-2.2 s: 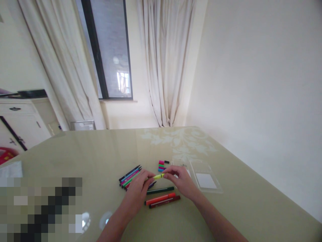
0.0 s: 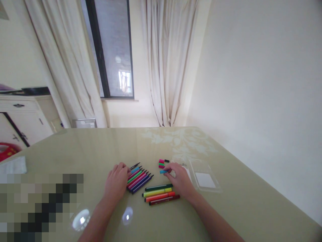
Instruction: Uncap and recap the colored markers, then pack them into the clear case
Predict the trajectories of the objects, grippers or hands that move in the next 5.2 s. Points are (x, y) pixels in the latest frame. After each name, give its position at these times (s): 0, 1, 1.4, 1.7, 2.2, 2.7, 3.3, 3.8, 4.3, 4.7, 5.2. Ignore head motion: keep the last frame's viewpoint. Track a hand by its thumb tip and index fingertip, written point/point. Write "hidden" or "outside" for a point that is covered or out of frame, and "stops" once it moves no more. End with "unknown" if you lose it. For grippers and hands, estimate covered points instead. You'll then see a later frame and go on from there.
light blue marker: (134, 171) (155, 173) (159, 176) (160, 188) stops
bright green marker: (135, 177) (135, 177) (135, 177) (135, 177) (135, 177) (136, 167) (154, 170) (161, 173) (159, 175) stops
light blue cap: (163, 172) (165, 171) (168, 174) (171, 182) (170, 187) stops
bright green cap: (161, 165) (161, 165) (161, 165) (161, 165) (161, 165) (161, 166) (167, 165) (165, 171) (163, 175) stops
left hand: (129, 172)/(129, 174) (151, 174)/(154, 174) (151, 172)/(153, 173) (131, 169)/(132, 170) (133, 174)/(135, 177) (135, 169)/(137, 171) (151, 172)/(154, 173) (153, 175)/(157, 174) (155, 177)/(158, 176) (157, 177)/(160, 178) (158, 180)/(160, 180)
right hand: (165, 172)/(163, 171) (165, 171)/(163, 169) (166, 176)/(166, 174) (171, 186)/(169, 183) (163, 163)/(162, 165) (164, 164)/(164, 166) (168, 165)/(166, 165) (164, 172)/(162, 170) (163, 175)/(163, 173) (163, 176)/(163, 175) (161, 177)/(160, 174)

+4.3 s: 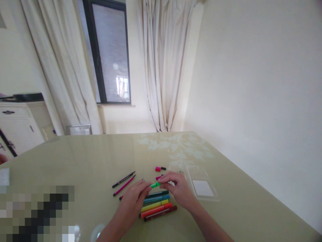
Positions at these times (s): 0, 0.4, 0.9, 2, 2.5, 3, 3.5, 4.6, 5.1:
bright green marker: (153, 186) (154, 186) (155, 187) (153, 190) (154, 190) (152, 192) (153, 192) (154, 202) (154, 202)
bright green cap: (158, 184) (157, 185) (158, 186) (157, 189) (157, 188) (156, 190) (158, 190) (166, 199) (166, 199)
left hand: (150, 187)/(154, 185) (153, 187)/(156, 188) (153, 190)/(156, 189) (152, 192)/(151, 192) (155, 191)/(155, 194) (154, 193)/(153, 192) (156, 195)/(155, 190) (132, 188)/(132, 190) (130, 185)/(131, 186)
right hand: (158, 184)/(159, 183) (159, 185)/(159, 184) (157, 186)/(156, 184) (157, 190)/(155, 187) (157, 190)/(155, 187) (156, 191)/(154, 189) (155, 192)/(154, 190) (166, 177)/(165, 179) (166, 180)/(164, 181)

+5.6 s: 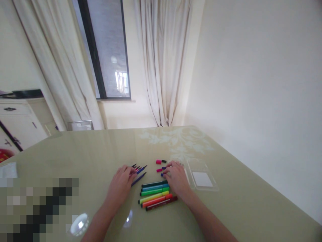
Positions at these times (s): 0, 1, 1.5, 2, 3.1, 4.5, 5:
dark blue marker: (140, 171) (150, 174) (151, 175) (154, 179) (154, 188) stops
dark purple marker: (138, 179) (138, 179) (138, 179) (138, 179) (149, 174) (157, 182) (153, 185)
dark blue cap: (163, 175) (157, 173) (157, 174) (162, 177) hidden hidden hidden
dark purple cap: (164, 168) (164, 168) (164, 168) (164, 168) (159, 169) (164, 181) hidden
left hand: (135, 173)/(136, 174) (148, 174)/(150, 175) (150, 173)/(152, 177) (154, 179)/(155, 181) (147, 175)/(149, 177) (154, 183)/(156, 184) (137, 172)/(141, 172)
right hand: (165, 174)/(163, 175) (160, 172)/(157, 171) (159, 174)/(157, 173) (167, 165)/(164, 167) (162, 169)/(158, 169) (163, 178)/(163, 180) (164, 171)/(160, 174)

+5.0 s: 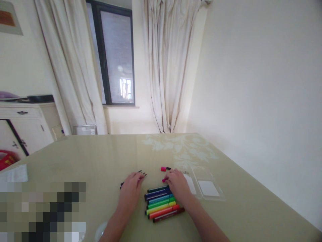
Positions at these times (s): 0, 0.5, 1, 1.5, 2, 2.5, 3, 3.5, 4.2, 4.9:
magenta marker: hidden hidden hidden (135, 179) (155, 178) (158, 179) (158, 180) (156, 190) (157, 187) (157, 187)
red marker: (137, 181) (137, 181) (137, 181) (137, 181) (137, 181) (137, 181) (137, 181) (137, 181) (138, 181) (157, 177)
magenta cap: (165, 180) (167, 176) (166, 177) (165, 175) (166, 172) (164, 177) (164, 179) hidden hidden hidden
red cap: (164, 170) (164, 170) (164, 170) (164, 170) (164, 170) (164, 170) (164, 170) (164, 170) (166, 176) (165, 173)
left hand: (142, 178)/(146, 179) (138, 181)/(138, 182) (138, 181)/(137, 181) (129, 180)/(129, 183) (150, 180)/(151, 182) (152, 181)/(154, 182) (154, 179)/(154, 183) (134, 175)/(133, 174) (137, 181)/(138, 182) (151, 181)/(153, 181)
right hand: (168, 179)/(165, 182) (168, 176)/(166, 178) (167, 177)/(164, 178) (166, 175)/(163, 175) (168, 172)/(164, 172) (165, 176)/(162, 175) (164, 179)/(161, 178) (162, 186)/(160, 189) (169, 176)/(166, 176) (167, 172)/(163, 172)

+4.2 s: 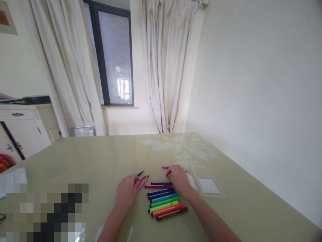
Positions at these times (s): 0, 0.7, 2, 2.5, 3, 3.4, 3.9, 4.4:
red marker: (142, 180) (160, 176) (162, 192) (162, 192) (162, 192) (162, 192) hidden hidden
pink marker: (142, 184) hidden (143, 182) (155, 176) (156, 178) (158, 182) (157, 193) (157, 193)
black marker: (139, 174) (139, 174) (139, 174) (139, 174) (139, 174) (139, 174) (134, 177) (153, 175)
red cap: (168, 175) (167, 172) (170, 189) hidden hidden hidden hidden hidden
pink cap: (165, 167) (165, 167) (165, 167) (168, 170) (166, 174) (166, 179) hidden hidden
left hand: (138, 181)/(139, 182) (153, 180)/(155, 180) (140, 185)/(140, 187) (153, 178)/(154, 179) (153, 179)/(155, 180) (156, 180)/(157, 183) (132, 178)/(132, 176) (150, 177)/(153, 175)
right hand: (170, 175)/(167, 176) (169, 171)/(165, 171) (165, 167)/(164, 168) (168, 172)/(166, 172) (167, 174)/(164, 174) (164, 178)/(162, 178) (170, 170)/(167, 172) (170, 174)/(166, 174)

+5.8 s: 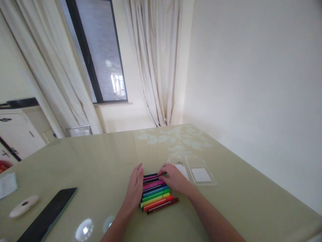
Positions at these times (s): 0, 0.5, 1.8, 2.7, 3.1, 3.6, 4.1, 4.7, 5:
yellow marker: (155, 200) (166, 195) (137, 179) (129, 187) (123, 193) stops
light blue marker: (155, 192) (167, 188) (132, 173) (120, 187) stops
bright green marker: (155, 196) (167, 191) (134, 177) (120, 190) stops
dark green marker: hidden (159, 172) (117, 171) (114, 174) stops
orange marker: (158, 203) (167, 199) (138, 181) (130, 187) (123, 194) stops
brown marker: (163, 206) (169, 203) (140, 180) (140, 174) (151, 172) (156, 168) (166, 168) (160, 179) (159, 181)
clear plastic case: (190, 171) (192, 171) (175, 175) stops
left hand: (140, 168)/(141, 164) (175, 206)/(163, 173) (142, 176)/(126, 167) (142, 172)/(143, 176) (152, 174)/(153, 171) (152, 174)/(153, 173) (161, 191)/(156, 174) (165, 198)/(160, 181) (164, 199)/(162, 183)
right hand: (160, 176)/(158, 178) (176, 158)/(174, 157) (173, 167)/(169, 169) (169, 163)/(168, 166) (159, 162)/(158, 163) (164, 158)/(163, 158) (165, 159)/(165, 157) (159, 171)/(159, 167) (159, 172)/(159, 173)

